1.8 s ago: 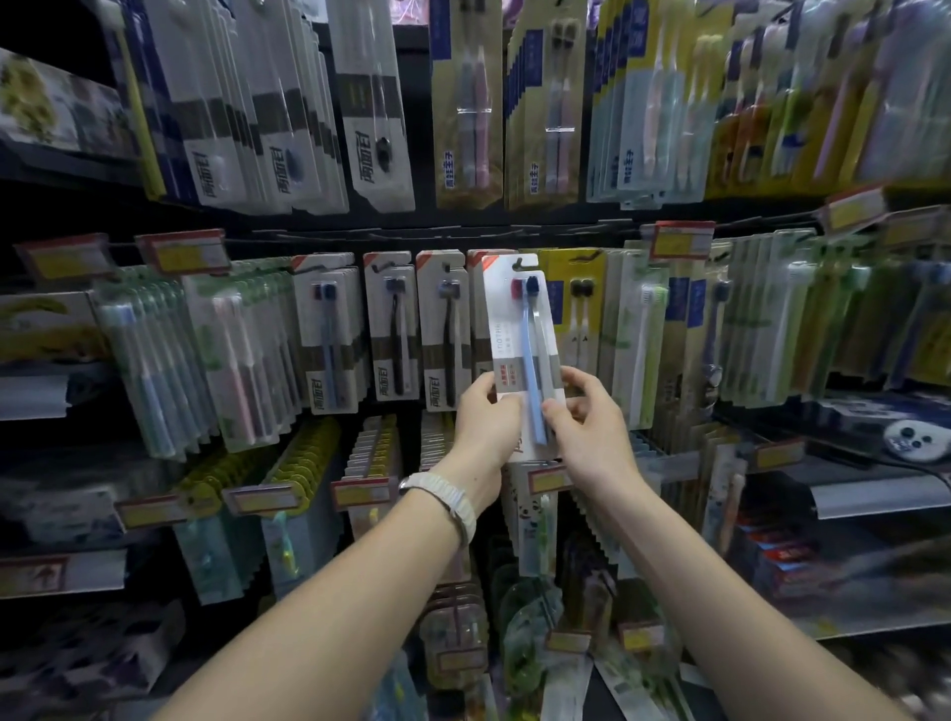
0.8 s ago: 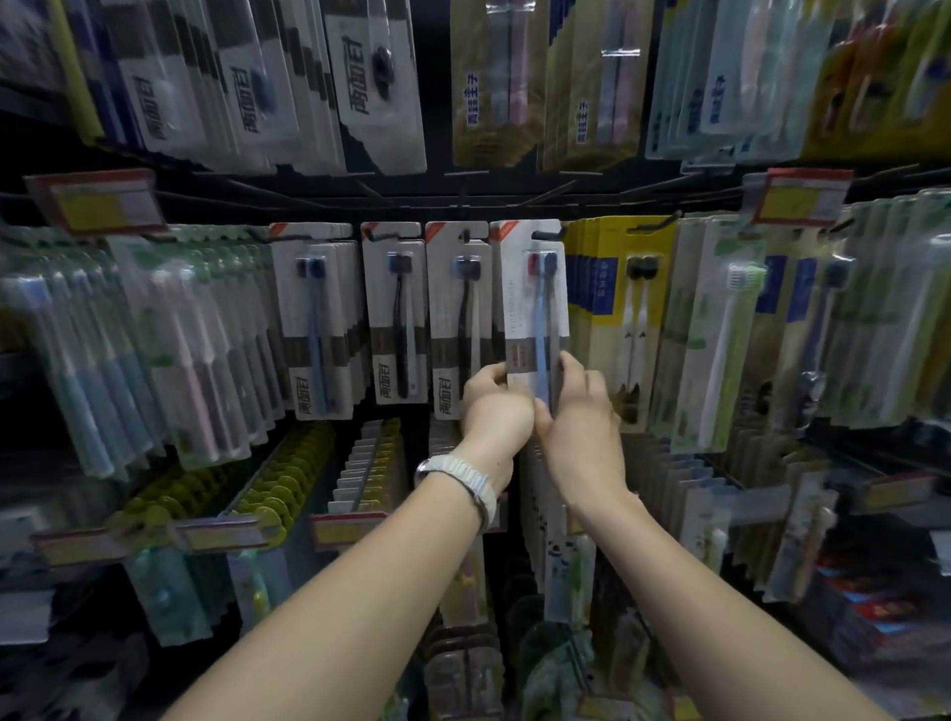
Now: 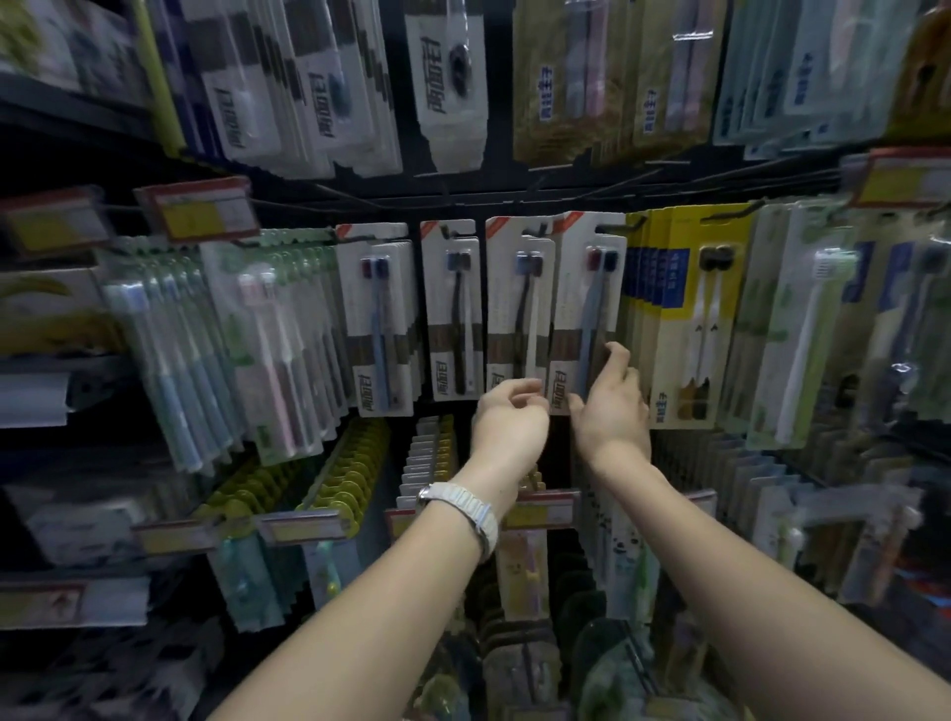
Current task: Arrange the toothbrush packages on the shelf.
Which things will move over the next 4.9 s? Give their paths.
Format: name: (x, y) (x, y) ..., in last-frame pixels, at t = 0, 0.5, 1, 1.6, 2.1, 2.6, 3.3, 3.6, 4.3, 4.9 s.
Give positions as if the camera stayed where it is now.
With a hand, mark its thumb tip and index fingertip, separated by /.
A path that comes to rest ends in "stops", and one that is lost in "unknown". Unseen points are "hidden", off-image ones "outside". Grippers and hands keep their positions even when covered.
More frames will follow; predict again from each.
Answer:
white twin toothbrush pack with blue and grey brushes: (376, 320) (376, 320) (375, 317) (376, 326) (373, 329) (369, 331) (335, 357) (328, 354) (605, 376) (645, 337)
left hand: (533, 398)/(543, 381) (392, 408)/(385, 389) (366, 402)/(342, 379) (354, 407)/(356, 390) (355, 409)/(372, 402) (354, 410)/(373, 401) (316, 422)/(320, 386) (324, 432)/(345, 390) (572, 437)/(604, 391) (626, 387)/(663, 344)
right hand: (575, 393)/(612, 346) (440, 415)/(444, 390) (389, 400)/(424, 367) (399, 407)/(405, 395) (397, 410)/(391, 418) (391, 412)/(379, 406) (364, 456)/(365, 459) (370, 457)/(353, 424) (598, 441)/(647, 360) (644, 389)/(691, 314)

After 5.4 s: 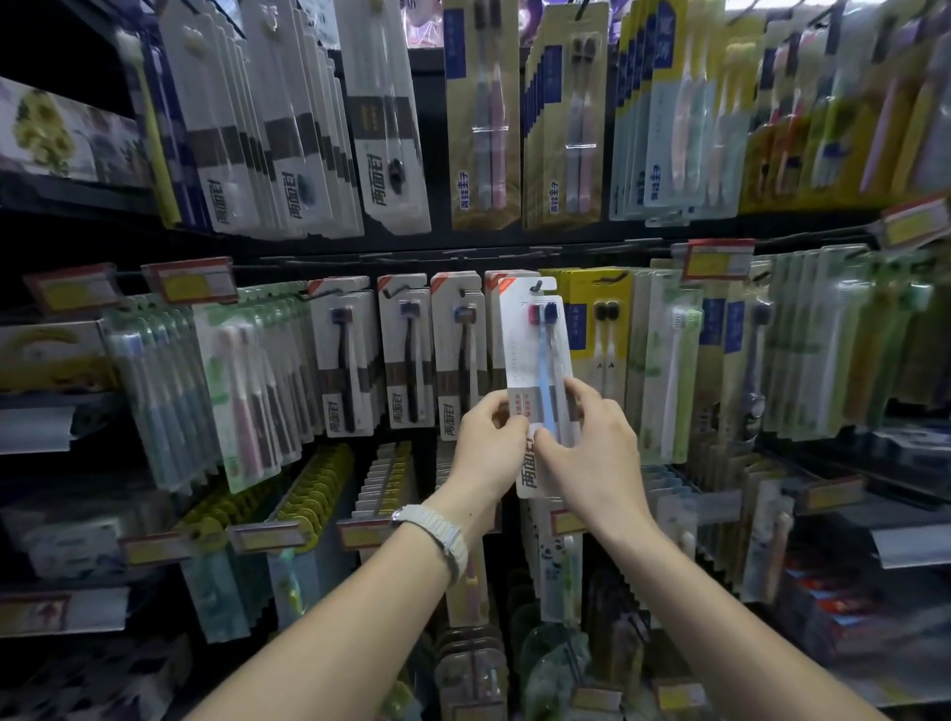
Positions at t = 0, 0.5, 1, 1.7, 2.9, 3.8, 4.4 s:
white twin toothbrush pack with blue and grey brushes: (536, 385) (520, 363) (518, 351) (525, 355) stops
white twin toothbrush pack with black and white brushes: (407, 351) (407, 351) (407, 351) (407, 351) (406, 360) (411, 395) (464, 394)
left hand: (518, 418)/(538, 396) (526, 408)/(510, 370) (513, 403)/(494, 368) (401, 407)/(403, 395) (383, 400)/(382, 397) (378, 443)/(400, 438) (438, 437)/(459, 426)
right hand: (536, 422)/(566, 371) (526, 409)/(551, 360) (526, 395)/(544, 361) (412, 412)/(425, 387) (401, 414)/(405, 405) (434, 440)/(431, 427) (493, 424)/(479, 408)

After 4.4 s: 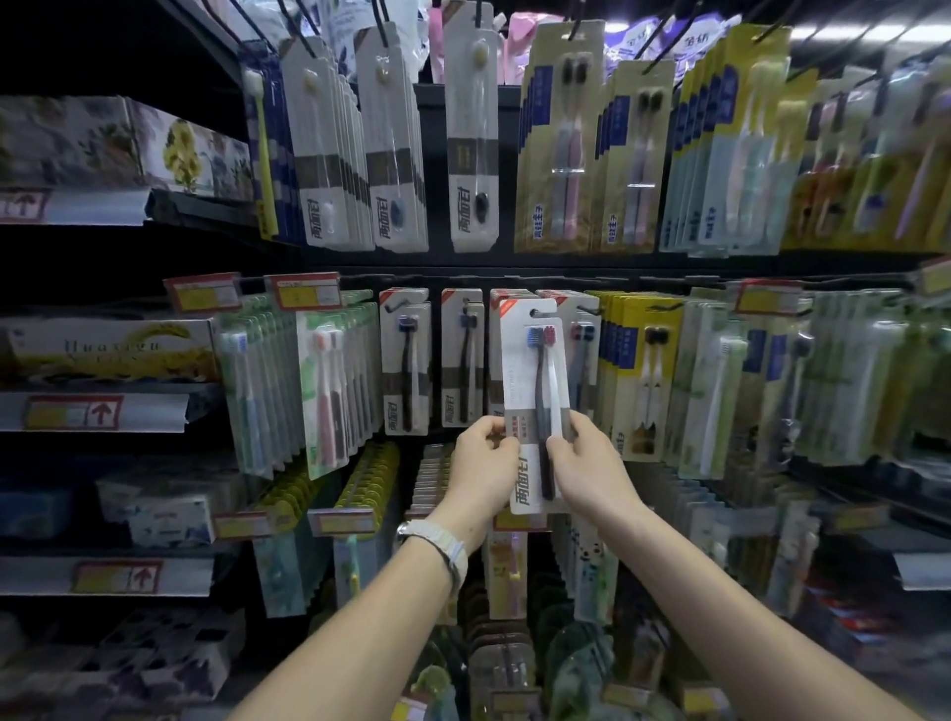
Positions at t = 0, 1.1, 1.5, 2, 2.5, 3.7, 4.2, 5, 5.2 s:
white twin toothbrush pack with black and white brushes: (535, 404) (517, 379) (516, 374) (515, 372) (515, 372) (515, 372) (515, 372) hidden hidden
white twin toothbrush pack with black and white brushes: (406, 361) (406, 361) (406, 361) (406, 361) (406, 361) (400, 379) (386, 393) (518, 406) (531, 402)
left hand: (509, 441)/(529, 432) (496, 409)/(496, 405) (494, 406)/(492, 404) (478, 408)/(477, 407) (407, 396)/(400, 392) (382, 410)/(384, 405) (371, 421)/(371, 421) (495, 431)/(508, 438) (508, 427)/(518, 441)
right hand: (559, 432)/(544, 417) (513, 418)/(544, 385) (513, 416)/(541, 384) (505, 416)/(525, 394) (432, 402)/(445, 388) (416, 408)/(425, 400) (399, 422)/(398, 434) (533, 432)/(531, 431) (546, 427)/(545, 426)

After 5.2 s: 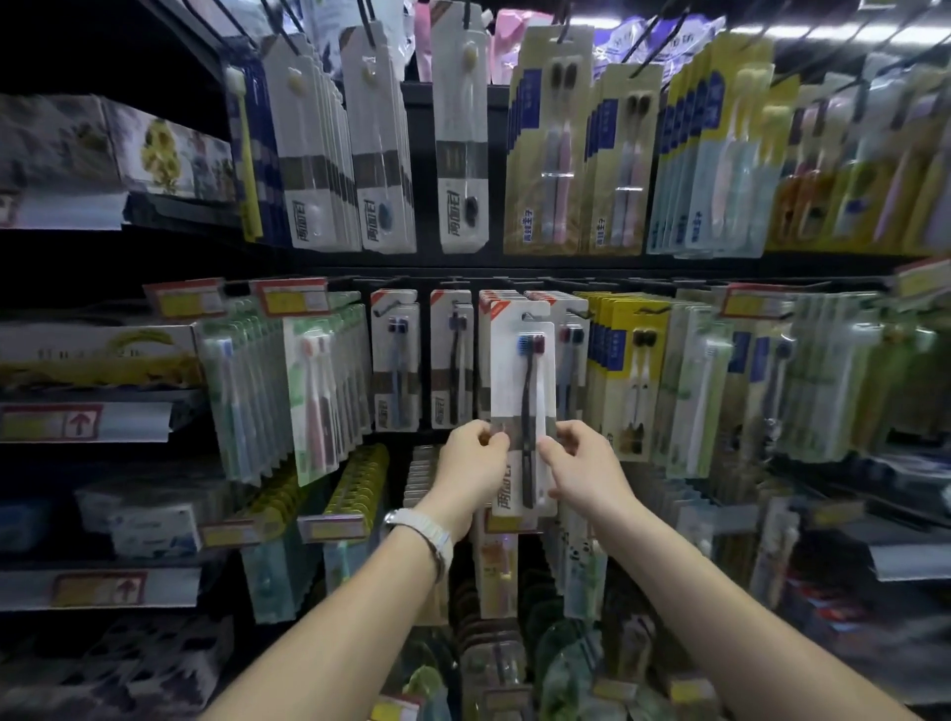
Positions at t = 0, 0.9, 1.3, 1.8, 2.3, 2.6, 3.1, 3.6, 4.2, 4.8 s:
white twin toothbrush pack with black and white brushes: (523, 407) (516, 395) (509, 379) stops
white twin toothbrush pack with black and white brushes: (452, 360) (452, 360) (452, 360) (452, 360) (452, 360) (452, 360) (452, 360) (455, 365) (447, 390) (458, 392)
left hand: (500, 432)/(510, 445) (497, 417)/(504, 424) (492, 402)/(486, 405) (489, 403)/(479, 402) (451, 448)/(447, 438) (452, 444)/(447, 434) (443, 416)/(427, 408) (444, 416)/(453, 408) (425, 450)/(441, 439) (446, 456)/(464, 440)
right hand: (538, 432)/(537, 431) (531, 423)/(540, 406) (508, 419)/(533, 393) (504, 413)/(530, 396) (477, 461)/(486, 456) (483, 474)/(488, 478) (488, 486)/(489, 486) (487, 485)/(486, 486) (486, 472)/(486, 465) (490, 445)/(477, 438)

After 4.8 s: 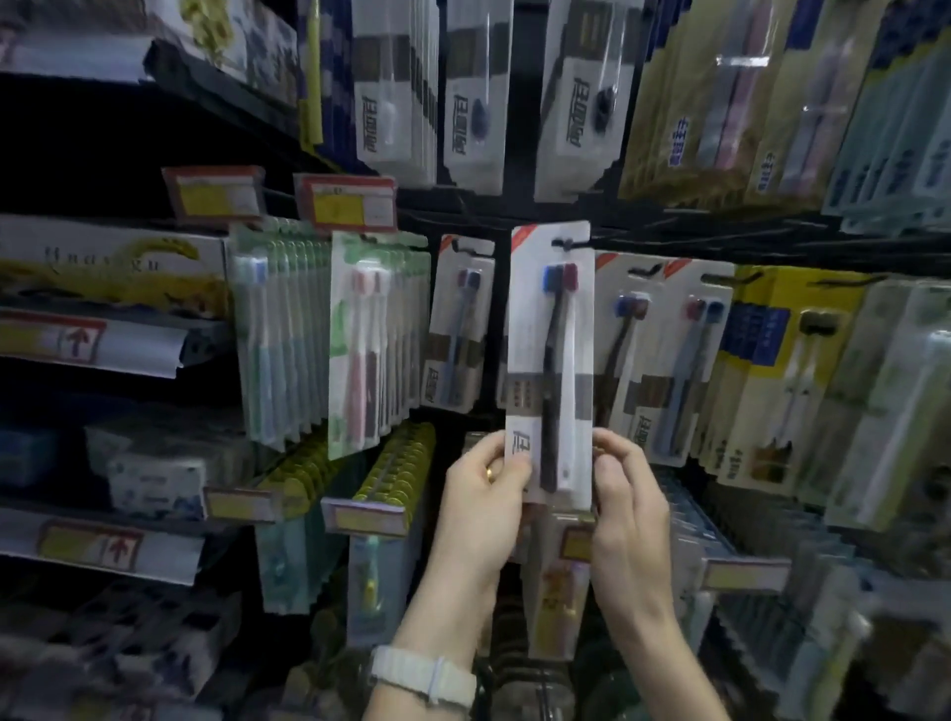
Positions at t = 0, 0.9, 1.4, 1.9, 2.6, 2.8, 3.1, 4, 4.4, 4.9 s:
white twin toothbrush pack with black and white brushes: (550, 366) (646, 362) (647, 394) (644, 394) (618, 360) (614, 350) (617, 350) (619, 362) stops
left hand: (526, 451)/(555, 432) (577, 510)/(583, 488) (601, 512)/(605, 497) (604, 503)/(606, 484) (587, 465)/(578, 422) (584, 463)/(566, 412) (577, 460)/(562, 409) (571, 445)/(543, 391) (461, 393)/(434, 370) (456, 373)/(423, 356)
right hand: (594, 443)/(577, 431) (644, 520)/(631, 487) (665, 516)/(653, 483) (667, 500)/(655, 469) (607, 469)/(641, 422) (609, 461)/(634, 416) (608, 459)/(631, 415) (612, 451)/(604, 429) (477, 406)/(488, 374) (469, 379)/(491, 363)

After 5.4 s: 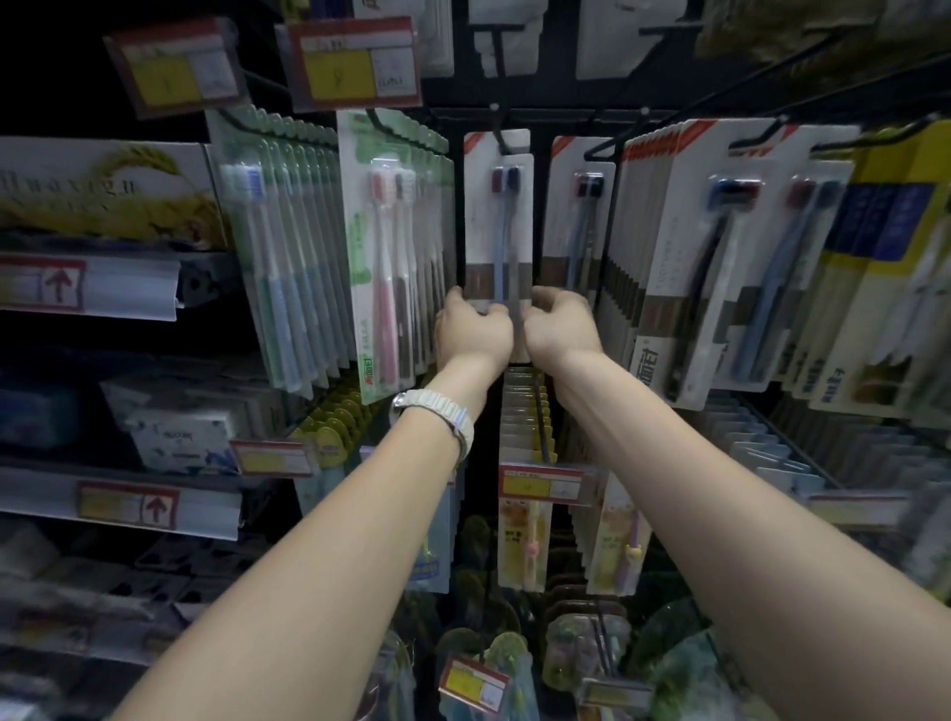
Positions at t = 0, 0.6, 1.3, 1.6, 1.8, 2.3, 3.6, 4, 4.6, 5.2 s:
white twin toothbrush pack with blue and grey brushes: (498, 245) (502, 260) (559, 248) (751, 270) (897, 288) (945, 314) (848, 273) (812, 257) (810, 258) (839, 263)
left hand: (492, 308)/(460, 288) (492, 348)/(476, 318) (547, 372)/(558, 334) (676, 393)/(722, 368) (785, 405)/(857, 374) (857, 405)/(840, 349) (794, 355)/(784, 326) (811, 365)/(759, 333) (835, 387)/(776, 348) (587, 347)/(598, 340)
right hand: (522, 305)/(530, 294) (564, 325)/(546, 310) (656, 322)/(590, 310) (842, 378)/(835, 326) outside outside (818, 360)/(865, 312) (783, 353)/(821, 305) (776, 361)/(818, 319) (651, 345)/(628, 325)

